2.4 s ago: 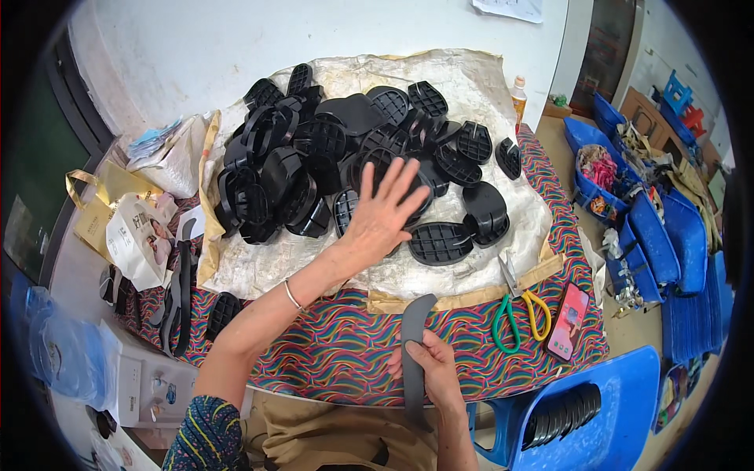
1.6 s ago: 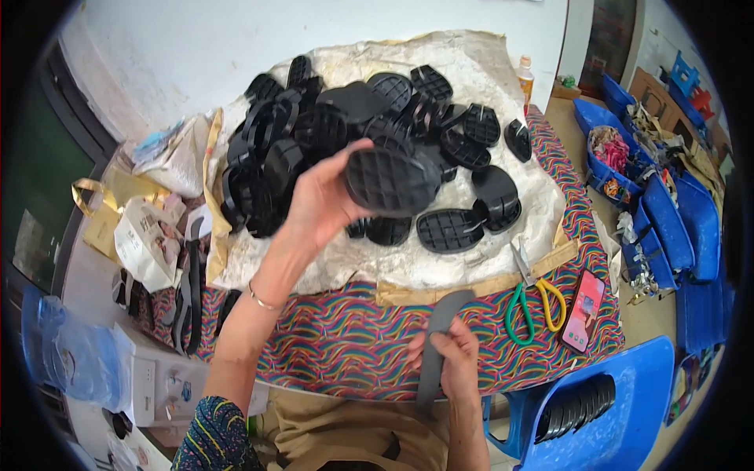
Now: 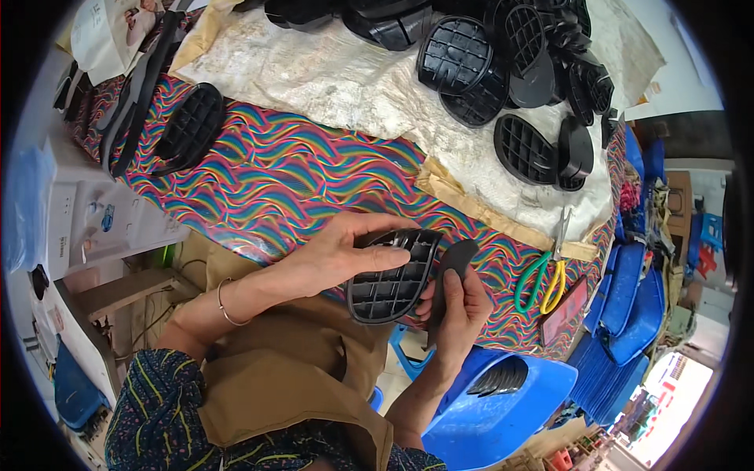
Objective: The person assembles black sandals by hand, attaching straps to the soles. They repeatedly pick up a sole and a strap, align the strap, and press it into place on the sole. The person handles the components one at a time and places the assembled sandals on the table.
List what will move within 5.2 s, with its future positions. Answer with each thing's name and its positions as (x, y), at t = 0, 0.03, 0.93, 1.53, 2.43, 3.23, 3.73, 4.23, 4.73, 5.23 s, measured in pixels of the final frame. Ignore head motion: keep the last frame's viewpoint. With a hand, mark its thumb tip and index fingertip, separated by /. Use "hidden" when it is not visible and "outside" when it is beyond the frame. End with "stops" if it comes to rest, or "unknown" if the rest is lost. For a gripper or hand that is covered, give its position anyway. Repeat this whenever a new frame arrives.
black gridded sandal sole: (392, 278) (395, 278) (407, 282) (407, 280) (423, 263) (438, 270) (377, 292) (358, 282) (364, 292) (365, 284)
black strap strip: (445, 283) (447, 283) (446, 283) (444, 284) (455, 267) (471, 269) (402, 298) (392, 297) (395, 333) (383, 335)
left hand: (403, 259)/(417, 234) (408, 259)/(421, 236) (420, 264)/(431, 244) (424, 262)/(433, 248) (431, 238)/(440, 220) (435, 258)/(441, 219) (370, 292)/(363, 259) (328, 278)/(359, 214) (360, 326)/(382, 279) (352, 318)/(373, 273)
right hand: (452, 272)/(441, 266) (452, 271)/(441, 266) (443, 275)/(452, 246) (448, 272)/(455, 248) (434, 305)/(436, 285) (440, 299)/(457, 271) (419, 308)/(423, 288) (402, 308)/(409, 292) (415, 337)/(411, 309) (389, 356)/(406, 352)

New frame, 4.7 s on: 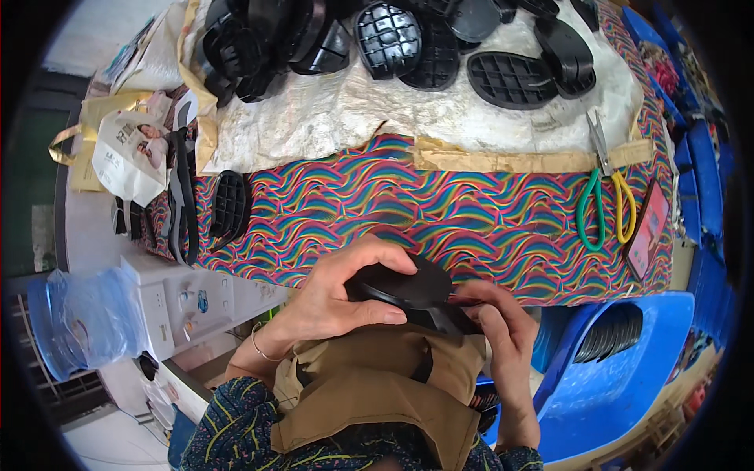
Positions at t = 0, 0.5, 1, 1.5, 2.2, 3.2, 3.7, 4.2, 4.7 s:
black gridded sandal sole: (401, 286) (402, 277) (403, 275) (406, 272) (425, 275) (365, 330) (383, 307) (398, 291) (402, 292)
black strap strip: (445, 318) (428, 322) (429, 309) (439, 298) (455, 280) (439, 299) (477, 270) (490, 246) (489, 242)
left hand: (402, 319)/(409, 268) (391, 313)/(397, 265) (389, 307)/(390, 249) (391, 296)/(402, 233) (391, 266)/(468, 255) (370, 313)/(378, 265) (411, 291)/(428, 241) (422, 271)/(441, 237) (430, 271)/(449, 246)
right hand: (470, 317)/(464, 290) (444, 343)/(459, 335) (447, 315)/(451, 308) (442, 300)/(445, 297) (450, 271)/(450, 279) (506, 305)/(505, 288) (539, 272)/(525, 263) (562, 255)/(540, 247) (577, 245)/(552, 232)

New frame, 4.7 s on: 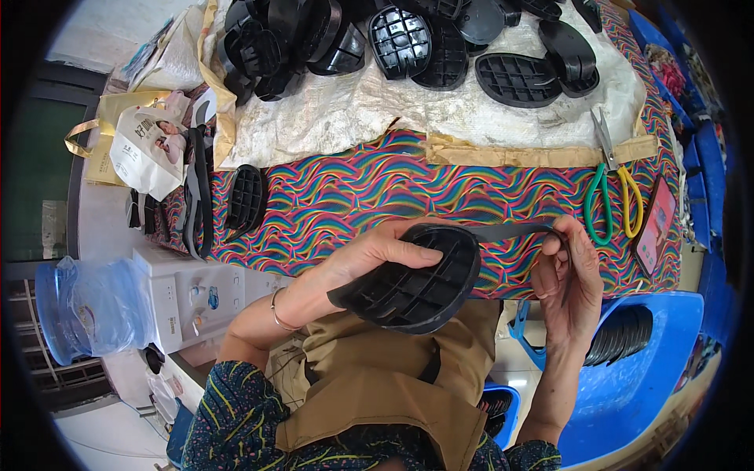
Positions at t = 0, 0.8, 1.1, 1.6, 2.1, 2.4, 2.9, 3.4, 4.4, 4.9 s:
black gridded sandal sole: (412, 280) (434, 296) (443, 315) (418, 330) (411, 323) (408, 316) (414, 320) (430, 294) (493, 242) (497, 234)
black strap strip: (497, 231) (486, 285) (477, 310) (463, 322) (465, 317) (469, 313) (462, 301) (469, 249) (517, 218) (522, 216)
left hand: (440, 258)/(459, 236) (425, 291)/(460, 251) (420, 308)/(465, 274) (405, 333)/(447, 303) (401, 323)/(448, 310) (410, 319)/(440, 298) (415, 307)/(424, 276) (435, 274)/(433, 228) (469, 230)/(487, 182) (472, 219)/(485, 174)
right hand: (583, 232)/(558, 220) (477, 295)/(481, 279) (481, 323)/(482, 336) (483, 315)/(485, 330) (495, 313)/(492, 306) (511, 318)/(510, 301) (506, 318)/(507, 305) (486, 298)/(488, 293) (507, 273)/(507, 244) (518, 258)/(512, 250)

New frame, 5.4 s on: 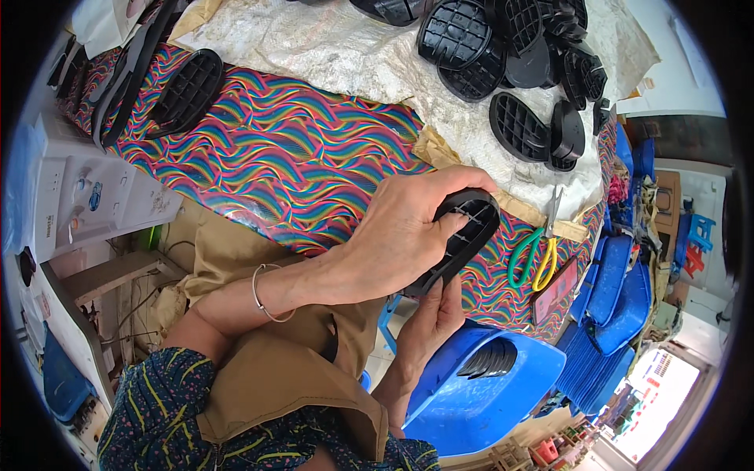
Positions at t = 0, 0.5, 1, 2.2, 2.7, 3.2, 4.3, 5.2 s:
black gridded sandal sole: (457, 239) (472, 247) (437, 263) (442, 278) (446, 278) (457, 276) (475, 274) (446, 278)
black strap strip: (481, 235) (489, 240) (468, 220) (473, 241) (478, 240) (489, 230) (515, 240) (486, 237)
left hand: (459, 222)/(482, 191) (472, 240)/(496, 208) (444, 250)/(456, 211) (453, 256)/(455, 213) (465, 264)/(477, 221) (479, 228)/(483, 220) (440, 261)/(453, 232) (449, 252)/(466, 215)
right hand: (434, 276)/(444, 253) (423, 285)/(439, 256) (451, 315)/(447, 251) (458, 284)/(473, 271) (463, 280)/(469, 269) (502, 282)/(477, 282) (507, 293)/(481, 287) (484, 287)/(463, 268)

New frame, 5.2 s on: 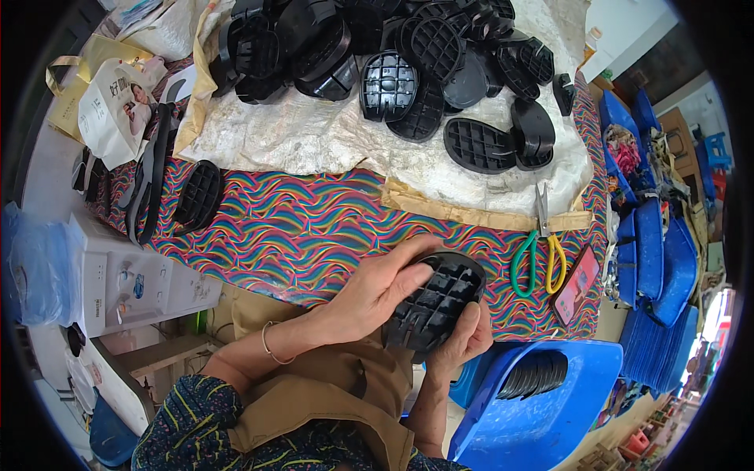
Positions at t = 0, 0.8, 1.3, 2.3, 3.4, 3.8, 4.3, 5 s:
black gridded sandal sole: (434, 304) (380, 321) (388, 305) (396, 256) (436, 296) (430, 292) (419, 290) (408, 278)
black strap strip: (462, 257) (401, 277) (415, 263) (408, 217) (462, 254) (447, 261) (428, 290) (419, 276)
left hand: (425, 280)/(435, 243) (399, 312)/(430, 253) (400, 293)/(421, 230) (385, 256)/(366, 213) (384, 254)/(417, 239) (395, 279)/(412, 249) (388, 286)/(413, 270) (396, 286)/(402, 255)
right hand: (475, 303)/(454, 291) (418, 286)/(410, 274) (438, 283)/(432, 264) (408, 299)/(404, 272) (483, 269)/(481, 254) (475, 293)/(484, 276) (410, 300)/(432, 275) (414, 296)/(431, 268)

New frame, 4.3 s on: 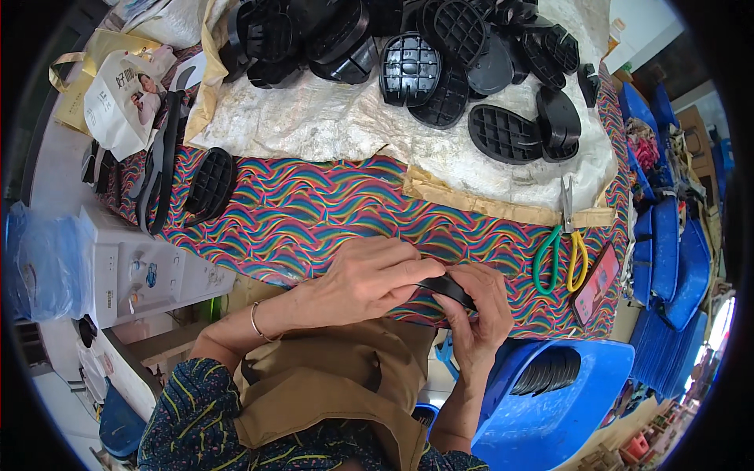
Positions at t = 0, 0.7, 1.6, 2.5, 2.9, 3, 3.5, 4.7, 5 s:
black gridded sandal sole: (441, 286) (430, 273) (437, 262) (438, 252) (432, 258) (431, 255) (428, 252) (424, 276) (430, 283)
black strap strip: (450, 286) (442, 271) (449, 255) (451, 249) (440, 256) (436, 249) (434, 252) (439, 233) (457, 240)
left hand: (409, 281)/(436, 265) (417, 281)/(425, 250) (416, 253)/(422, 230) (405, 259)/(426, 227) (401, 266)/(437, 237) (404, 265)/(440, 241) (396, 260)/(438, 243) (393, 286)/(410, 283) (403, 319)/(426, 320)
right hand: (431, 296)/(455, 271) (435, 292)/(454, 263) (451, 270)/(464, 248) (476, 269)/(479, 242) (444, 263)/(451, 246) (450, 260)/(456, 246) (451, 277)/(464, 253) (482, 304)/(456, 308) (479, 274)/(444, 260)

